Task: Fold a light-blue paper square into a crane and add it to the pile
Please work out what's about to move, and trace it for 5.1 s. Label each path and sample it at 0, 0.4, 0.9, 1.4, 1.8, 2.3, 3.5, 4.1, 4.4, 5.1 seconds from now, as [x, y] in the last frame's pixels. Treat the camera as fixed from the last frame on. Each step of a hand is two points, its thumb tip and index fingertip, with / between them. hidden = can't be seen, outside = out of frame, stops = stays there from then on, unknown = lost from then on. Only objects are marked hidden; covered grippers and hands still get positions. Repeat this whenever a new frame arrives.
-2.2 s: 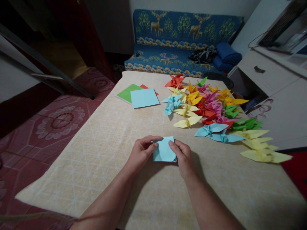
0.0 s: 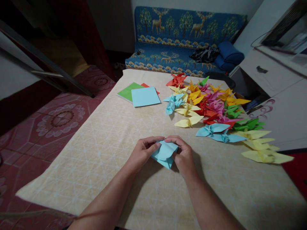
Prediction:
partly folded light-blue origami paper: [165, 154] [167, 153] [165, 152] [164, 152] [164, 152] [168, 150] [170, 150] [168, 151] stops
left hand: [163, 144]/[165, 139] [160, 145]/[167, 138] [163, 151]/[167, 139] [159, 149]/[166, 138] [161, 149]/[167, 138] [163, 149]/[168, 137] [166, 144]/[168, 138] [165, 144]/[166, 139] [162, 144]/[165, 139] [164, 149]/[169, 141]
right hand: [167, 148]/[166, 143] [170, 145]/[169, 143] [168, 148]/[166, 144] [169, 144]/[165, 141] [167, 145]/[164, 141] [168, 143]/[168, 140] [167, 144]/[169, 140] [166, 145]/[168, 140] [165, 146]/[167, 140] [163, 143]/[164, 143]

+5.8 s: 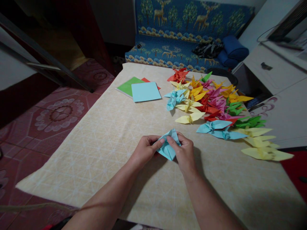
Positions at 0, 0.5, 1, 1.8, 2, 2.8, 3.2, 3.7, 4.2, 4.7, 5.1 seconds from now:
partly folded light-blue origami paper: [168, 146] [169, 146] [168, 147] [168, 147] [168, 147] [166, 147] [167, 147] [166, 139] [162, 131] stops
left hand: [167, 139]/[166, 146] [165, 137]/[164, 148] [166, 135]/[162, 150] [167, 136]/[167, 144] [168, 137]/[168, 141] [166, 138]/[167, 141] [167, 139]/[168, 142] [163, 135]/[165, 135] [157, 131]/[157, 130] [156, 131]/[156, 132] [159, 132]/[155, 131]
right hand: [167, 137]/[166, 138] [169, 136]/[168, 139] [170, 137]/[168, 139] [169, 137]/[168, 137] [169, 137]/[168, 137] [166, 136]/[167, 139] [168, 136]/[167, 139] [182, 135]/[175, 134] [163, 141]/[163, 139] [168, 136]/[167, 138] [166, 137]/[167, 141]

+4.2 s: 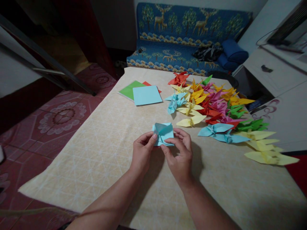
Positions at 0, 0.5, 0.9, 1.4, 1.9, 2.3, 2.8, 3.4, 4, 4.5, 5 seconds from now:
partly folded light-blue origami paper: [163, 135] [163, 134] [164, 134] [163, 134] [161, 134] [161, 135] [162, 136] [163, 140] [166, 146] [167, 145] [168, 140]
left hand: [158, 135]/[158, 133] [158, 134]/[157, 135] [161, 136]/[157, 134] [160, 134]/[154, 134] [158, 134]/[153, 134] [157, 132]/[153, 133] [160, 134]/[155, 132] [163, 139]/[160, 135] [167, 146]/[166, 142] [168, 146]/[167, 138] [167, 139]/[165, 150]
right hand: [164, 145]/[165, 143] [170, 140]/[169, 142] [168, 141]/[168, 144] [167, 141]/[168, 145] [164, 142]/[167, 145] [159, 145]/[168, 146] [158, 144]/[170, 143] [169, 146]/[174, 134] [169, 144]/[167, 141] [169, 142]/[169, 141] [172, 139]/[175, 139]

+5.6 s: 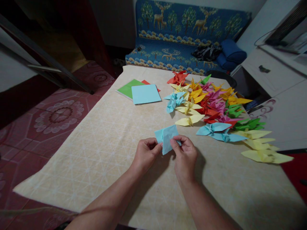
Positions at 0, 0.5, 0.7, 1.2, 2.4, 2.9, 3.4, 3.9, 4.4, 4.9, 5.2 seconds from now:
partly folded light-blue origami paper: [167, 139] [167, 141] [167, 142] [162, 142] [158, 145] stops
left hand: [168, 144]/[165, 151] [163, 144]/[161, 129] [165, 141]/[165, 135] [157, 134]/[161, 134] [163, 145]/[162, 133] [165, 142]/[159, 139] [167, 142]/[160, 139] [166, 139]/[161, 139] [166, 143]/[159, 139] [164, 141]/[161, 139] [164, 142]/[161, 138]
right hand: [172, 139]/[175, 139] [171, 139]/[173, 138] [169, 140]/[171, 140] [171, 143]/[170, 132] [168, 144]/[165, 139] [170, 141]/[165, 137] [167, 142]/[164, 137] [166, 142]/[164, 138] [164, 144]/[163, 140] [164, 141]/[164, 139] [164, 141]/[165, 140]

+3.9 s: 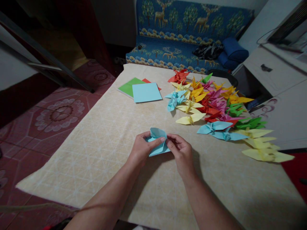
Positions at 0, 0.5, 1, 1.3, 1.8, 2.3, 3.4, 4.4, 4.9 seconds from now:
partly folded light-blue origami paper: [159, 142] [158, 144] [159, 142] [159, 142] [160, 143] [160, 143] [161, 146] [162, 148] [162, 151]
left hand: [167, 137]/[162, 137] [167, 141]/[160, 137] [165, 139]/[162, 137] [165, 140]/[162, 137] [166, 140]/[163, 137] [166, 139]/[163, 138] [169, 142]/[165, 143] [170, 144]/[167, 146] [168, 150]/[166, 150]
right hand: [167, 140]/[165, 136] [165, 142]/[164, 138] [165, 139]/[165, 138] [165, 139]/[166, 138] [167, 139]/[168, 139] [167, 139]/[168, 140] [167, 138]/[165, 141] [167, 140]/[167, 143] [167, 141]/[164, 142]

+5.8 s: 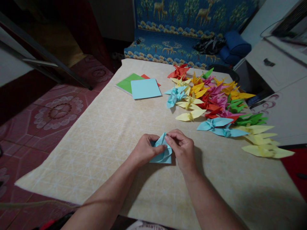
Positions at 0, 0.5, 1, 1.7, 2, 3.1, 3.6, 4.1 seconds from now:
partly folded light-blue origami paper: [162, 149] [164, 149] [163, 149] [162, 150] [163, 152] [153, 130] [156, 130] [157, 131]
left hand: [168, 147]/[165, 149] [170, 148]/[166, 149] [167, 148]/[165, 150] [169, 148]/[163, 151] [168, 150]/[163, 152] [153, 127]/[153, 128] [159, 133]/[156, 127] [161, 132]/[156, 126]
right hand: [166, 137]/[165, 139] [168, 134]/[166, 138] [169, 135]/[167, 135] [166, 135]/[165, 135] [166, 136]/[166, 139] [158, 141]/[163, 141] [163, 136]/[164, 136] [164, 134]/[163, 135]

